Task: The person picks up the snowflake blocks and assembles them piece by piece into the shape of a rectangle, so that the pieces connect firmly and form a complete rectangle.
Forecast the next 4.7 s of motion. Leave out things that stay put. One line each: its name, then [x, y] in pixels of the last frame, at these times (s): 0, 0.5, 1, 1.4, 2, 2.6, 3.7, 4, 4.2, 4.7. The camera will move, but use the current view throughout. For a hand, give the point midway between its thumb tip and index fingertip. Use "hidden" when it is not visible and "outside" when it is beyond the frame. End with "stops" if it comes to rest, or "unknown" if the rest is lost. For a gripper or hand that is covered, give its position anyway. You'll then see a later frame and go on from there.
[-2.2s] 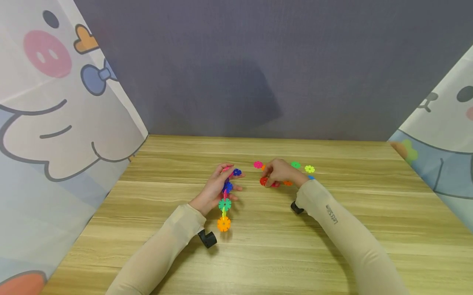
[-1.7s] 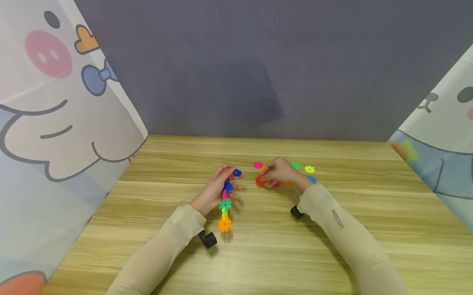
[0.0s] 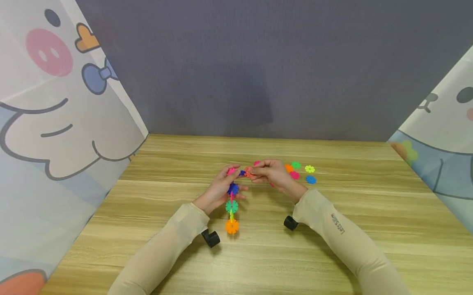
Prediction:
right hand: [251, 172] [250, 174] [251, 174] [257, 171] [266, 172] [273, 179] [276, 186] [276, 185] [275, 182] [272, 179]

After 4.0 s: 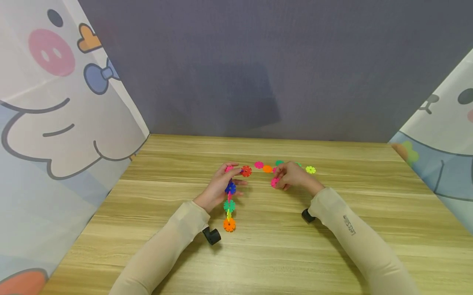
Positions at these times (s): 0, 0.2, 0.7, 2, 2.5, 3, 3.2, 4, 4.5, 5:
pink snowflake block: [275, 182] [274, 182] [270, 179] [257, 172] [256, 172] [256, 172] [256, 172] [257, 172] [255, 173] [254, 174]
right hand: [276, 185] [276, 183] [273, 180] [261, 174] [259, 174] [258, 175] [258, 175] [259, 174] [264, 171] [262, 165]

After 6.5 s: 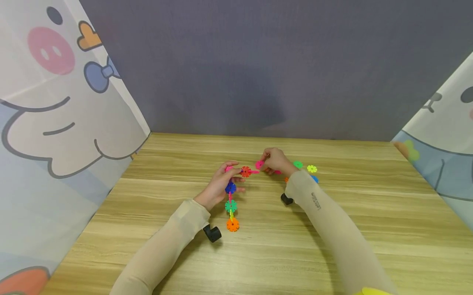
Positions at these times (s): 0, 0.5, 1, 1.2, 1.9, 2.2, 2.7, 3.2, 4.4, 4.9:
multicolored snowflake block chain: [231, 195] [231, 195] [231, 195] [231, 195] [231, 195] [231, 195] [233, 195] [233, 194] [235, 196] [242, 196]
pink snowflake block: [259, 164] [260, 166] [261, 168] [263, 169] [265, 172] [265, 172] [263, 171] [263, 172] [262, 168] [259, 164]

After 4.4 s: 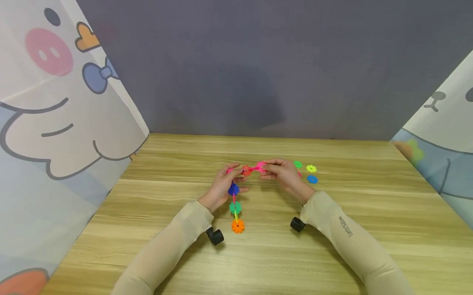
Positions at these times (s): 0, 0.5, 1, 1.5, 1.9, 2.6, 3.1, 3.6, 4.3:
multicolored snowflake block chain: [234, 196] [242, 196] [248, 197] [246, 197] stops
red snowflake block: [247, 170] [246, 170] [245, 174] [242, 174] [239, 173] stops
pink snowflake block: [254, 168] [252, 167] [249, 168] [245, 168] [244, 167] [240, 169] [238, 170] hidden hidden
pink snowflake block: [261, 167] [258, 164] [254, 163] [250, 161] [248, 162] [243, 163] stops
orange snowflake block: hidden hidden hidden [268, 168] [268, 168] [268, 168] [268, 170] [267, 170] [258, 168]

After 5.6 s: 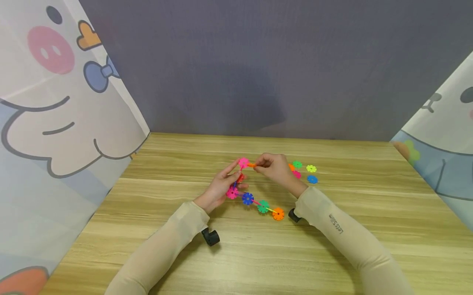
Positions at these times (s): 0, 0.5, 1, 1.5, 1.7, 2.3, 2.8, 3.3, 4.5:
right hand: [254, 169] [254, 171] [253, 172] [253, 172] [253, 171] [252, 171] [252, 170] [268, 161] [280, 174]

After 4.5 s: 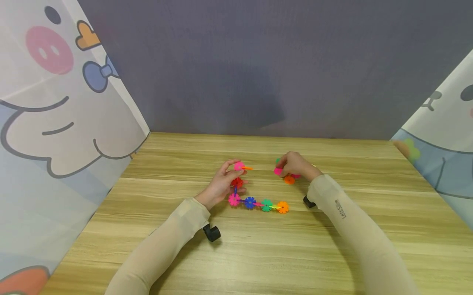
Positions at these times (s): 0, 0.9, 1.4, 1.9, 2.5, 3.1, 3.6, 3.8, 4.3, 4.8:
pink snowflake block: [278, 171] [276, 172] [271, 172] [264, 173] [257, 171] [255, 171] stops
right hand: [280, 174] [279, 174] [273, 173] [266, 174] [260, 172] [259, 172] [257, 172] stops

